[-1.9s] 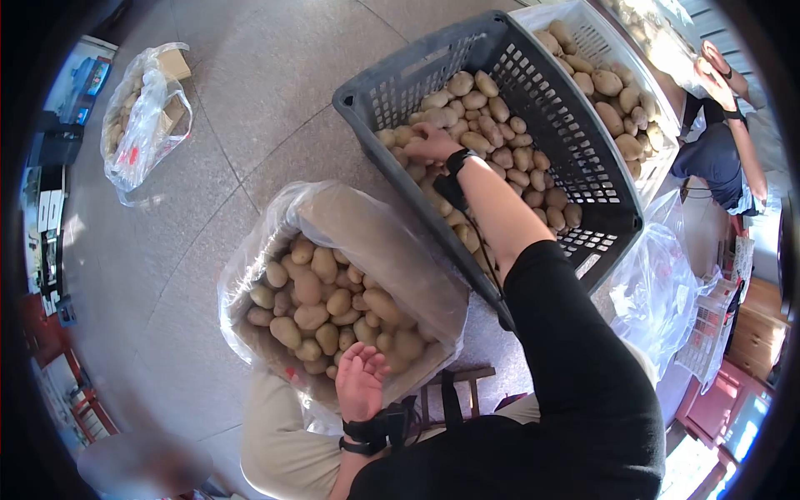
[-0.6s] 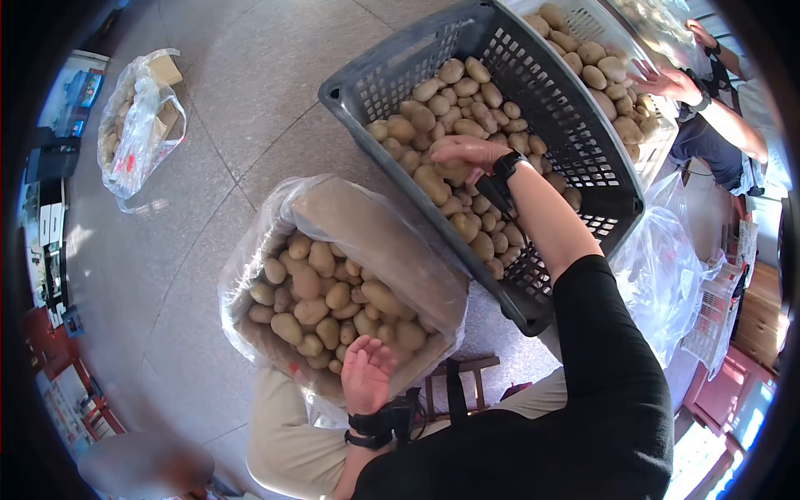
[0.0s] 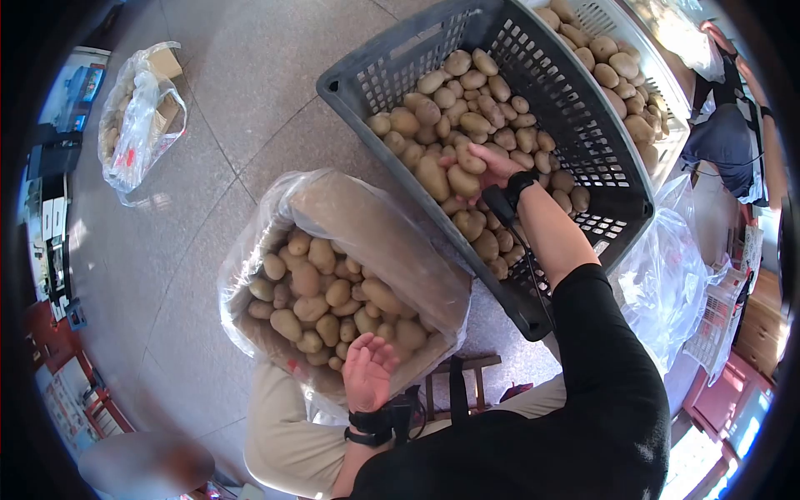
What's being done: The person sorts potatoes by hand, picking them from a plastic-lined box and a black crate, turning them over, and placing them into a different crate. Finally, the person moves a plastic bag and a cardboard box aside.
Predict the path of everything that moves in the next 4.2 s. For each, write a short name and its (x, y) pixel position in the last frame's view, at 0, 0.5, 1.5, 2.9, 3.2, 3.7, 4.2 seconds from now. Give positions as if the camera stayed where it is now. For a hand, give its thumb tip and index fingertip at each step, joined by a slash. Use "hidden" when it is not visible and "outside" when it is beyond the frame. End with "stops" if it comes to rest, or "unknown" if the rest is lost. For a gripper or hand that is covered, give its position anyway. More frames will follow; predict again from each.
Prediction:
large pear-shaped potato: (462, 182) (453, 186) (347, 379) (323, 362) stops
small yellowish potato: (470, 159) (456, 164) (362, 337) hidden hidden hidden hidden
left hand: (361, 350)/(368, 336) (363, 346)/(371, 331) (317, 380)/(331, 370) (367, 377)/(375, 379) (367, 363)/(377, 363) (361, 347)/(369, 344) (362, 347)/(369, 343)
right hand: (471, 145)/(444, 167) (462, 154)/(434, 170) (338, 306)/(349, 326) (561, 188)/(555, 176) (508, 144)/(506, 132) (474, 130)/(472, 116) (428, 145)/(415, 122)

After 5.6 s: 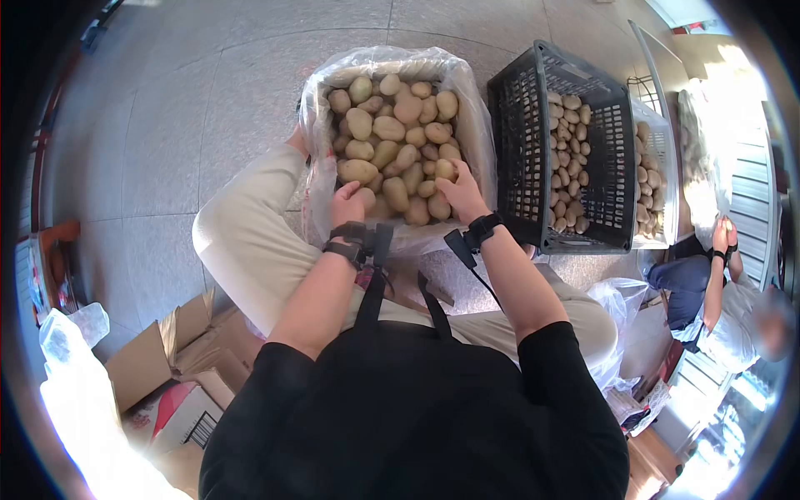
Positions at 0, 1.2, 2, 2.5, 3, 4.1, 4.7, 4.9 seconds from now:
pale oval potato: hidden hidden hidden hidden hidden hidden (503, 197) (417, 210)
oval tan potato: hidden hidden hidden hidden hidden hidden (517, 224) (451, 217)
left hand: (357, 191)/(354, 183) (442, 188)/(442, 184) (443, 177)/(444, 175) (446, 176)/(447, 173) (447, 175)/(448, 173) (447, 175)/(449, 175) (459, 183)/(467, 185) (410, 187)/(414, 192)
right hand: (441, 178)/(446, 166) (587, 196)/(586, 193) (569, 213)/(582, 195) (564, 205)/(578, 193) (564, 218)/(573, 198) (565, 225)/(567, 214) (512, 202)/(509, 174) (446, 199)/(443, 179)

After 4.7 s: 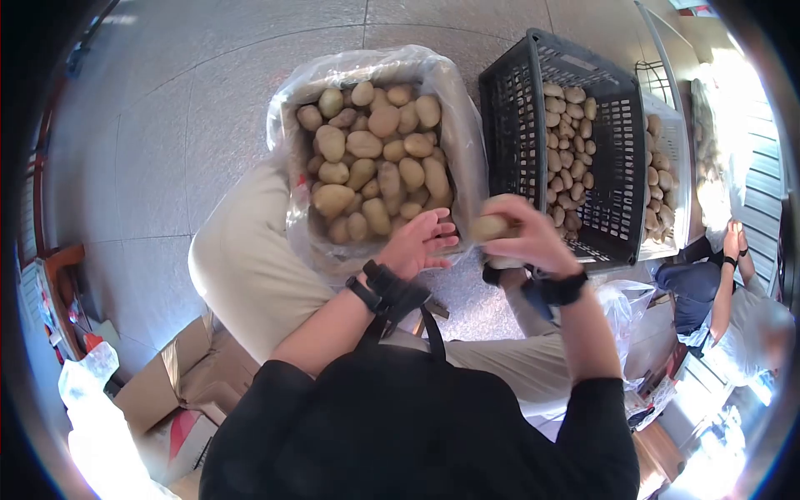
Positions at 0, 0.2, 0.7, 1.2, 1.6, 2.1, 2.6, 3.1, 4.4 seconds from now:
plastic-lined box of potatoes: (378, 156) (378, 156) (378, 156) (378, 156) (378, 156) (381, 150) (376, 147) (351, 85) outside
pale oval potato: (489, 227) (399, 234) (373, 218) (332, 179) (333, 176) (333, 176) hidden hidden hidden
oval tan potato: (505, 255) (436, 242) (425, 145) (422, 143) (422, 143) (422, 143) hidden hidden hidden
left hand: (434, 219)/(446, 217) (386, 217)/(391, 220) (355, 210)/(362, 217) (321, 181)/(331, 180) (329, 218)/(335, 218) (380, 250)/(383, 259) (368, 237)/(381, 240) (301, 180)/(306, 172) (194, 483)/(203, 482)
right hand: (494, 243)/(491, 209) (422, 233)/(420, 209) (416, 154)/(423, 135) (432, 236)/(434, 225) (468, 252)/(470, 243) (454, 264)/(463, 249) (452, 239)/(453, 231) (494, 211)/(487, 185) (571, 402)/(573, 396)

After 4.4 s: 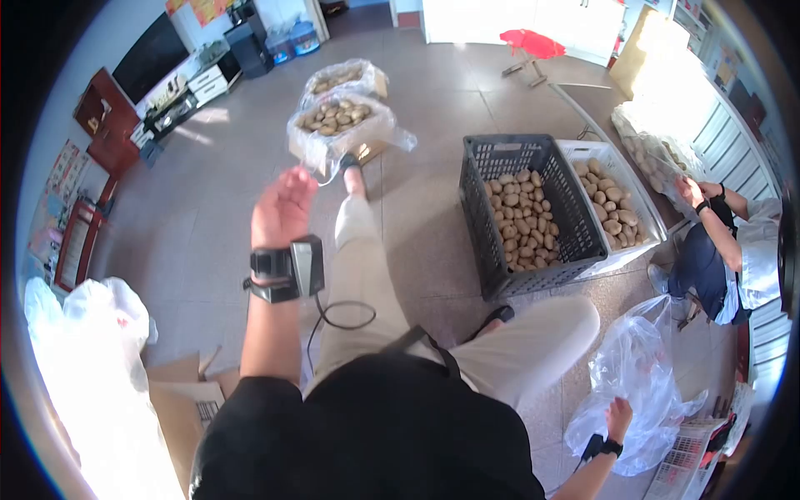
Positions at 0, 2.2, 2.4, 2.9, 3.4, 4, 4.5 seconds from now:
cardboard box with printed white side: (175, 431) (175, 431) (175, 431) (207, 459) (79, 437) (376, 173) (413, 211)
empty translucent plastic bag: (90, 381) (90, 381) (90, 381) (124, 440) hidden (363, 127) (402, 213)
right hand: (613, 405)/(613, 400) (402, 217)/(402, 215) (418, 229)/(416, 227) (424, 224)/(423, 223) (433, 216)/(430, 217) (448, 201)/(445, 201) (426, 227)/(424, 229)

